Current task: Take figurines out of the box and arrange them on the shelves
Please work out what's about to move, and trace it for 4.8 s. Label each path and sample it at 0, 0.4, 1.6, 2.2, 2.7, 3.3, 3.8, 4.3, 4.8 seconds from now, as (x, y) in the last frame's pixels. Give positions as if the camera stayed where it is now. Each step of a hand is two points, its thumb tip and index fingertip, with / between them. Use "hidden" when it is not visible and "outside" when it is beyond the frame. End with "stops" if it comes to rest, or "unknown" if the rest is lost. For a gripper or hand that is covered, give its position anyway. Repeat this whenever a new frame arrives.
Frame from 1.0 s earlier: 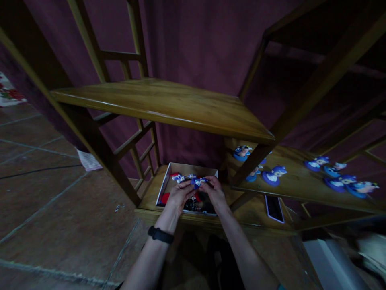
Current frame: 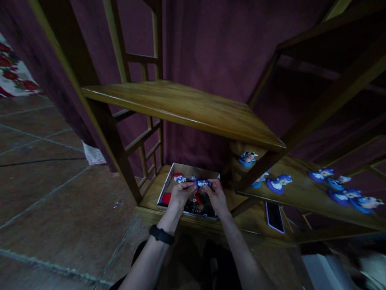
purple and white figurine: (203, 184) (203, 184) (193, 182) (194, 185) (194, 183) (197, 183) (195, 186) (190, 181) (195, 182)
round purple figurine base: (197, 184) (196, 185) (193, 186) (195, 189) (191, 190) (194, 187) (192, 192) (192, 187) (195, 189)
left hand: (199, 187)/(197, 185) (198, 188)/(196, 186) (190, 188)/(190, 185) (192, 185)/(190, 181) (190, 185)/(190, 185) (192, 189)/(192, 186) (190, 192)/(190, 189) (187, 186)/(187, 181) (191, 187)/(190, 183)
right hand: (205, 186)/(208, 183) (204, 187)/(206, 184) (198, 187)/(197, 180) (201, 188)/(196, 183) (196, 189)/(195, 186) (198, 188)/(196, 183) (196, 191)/(195, 187) (200, 185)/(196, 181) (200, 185)/(198, 187)

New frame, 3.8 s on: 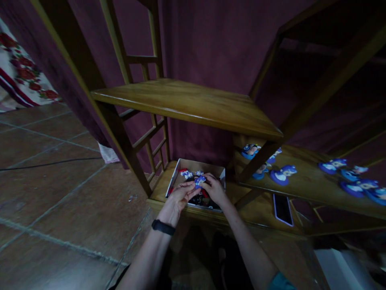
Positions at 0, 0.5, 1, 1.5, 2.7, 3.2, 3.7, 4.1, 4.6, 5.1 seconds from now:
left hand: (195, 185)/(195, 183) (192, 179)/(192, 175) (196, 181)/(196, 177) (194, 179)/(194, 176) (198, 178)/(198, 172) (197, 177)/(197, 172) (199, 180)/(198, 176) (199, 180)/(199, 177) (197, 180)/(197, 178) (197, 180)/(196, 179)
right hand: (201, 184)/(199, 180) (204, 178)/(201, 175) (204, 179)/(203, 180) (205, 177)/(203, 176) (207, 179)/(208, 177) (204, 179)/(202, 175) (203, 180)/(203, 179) stops

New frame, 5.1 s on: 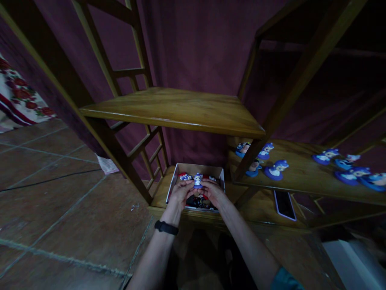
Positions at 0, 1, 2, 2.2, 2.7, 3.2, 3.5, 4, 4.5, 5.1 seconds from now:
round purple figurine base: (198, 186) (199, 185) (196, 179) (196, 177) (194, 180) stops

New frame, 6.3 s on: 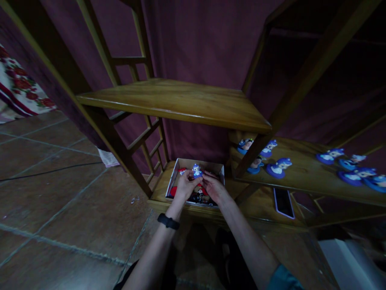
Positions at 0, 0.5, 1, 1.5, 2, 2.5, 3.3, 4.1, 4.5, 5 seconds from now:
right hand: (203, 176)/(204, 172) (204, 174)/(203, 173) (202, 175)/(200, 175) (206, 172)/(201, 175) (205, 172)/(199, 175) (203, 174)/(199, 175) (202, 175)/(198, 176) (202, 176)/(198, 177) (202, 178)/(200, 176) (204, 177)/(202, 177)

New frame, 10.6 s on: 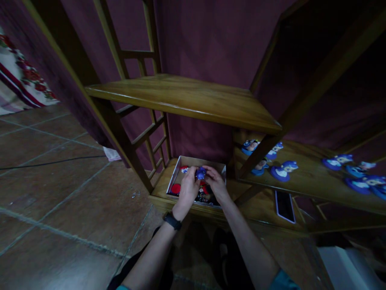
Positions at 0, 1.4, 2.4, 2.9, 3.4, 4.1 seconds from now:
purple and white figurine: (201, 173) (200, 170) (210, 176) (211, 178) (210, 178) (201, 173)
left hand: (199, 178)/(201, 173) (202, 177)/(198, 167) (201, 185)/(209, 172) (202, 188)/(211, 175) (201, 188)/(209, 175) (203, 182)/(204, 177)
right hand: (204, 177)/(203, 167) (205, 176)/(206, 171) (206, 181)/(209, 172) (206, 181)/(210, 172) (205, 183)/(209, 173) (206, 180)/(206, 173)

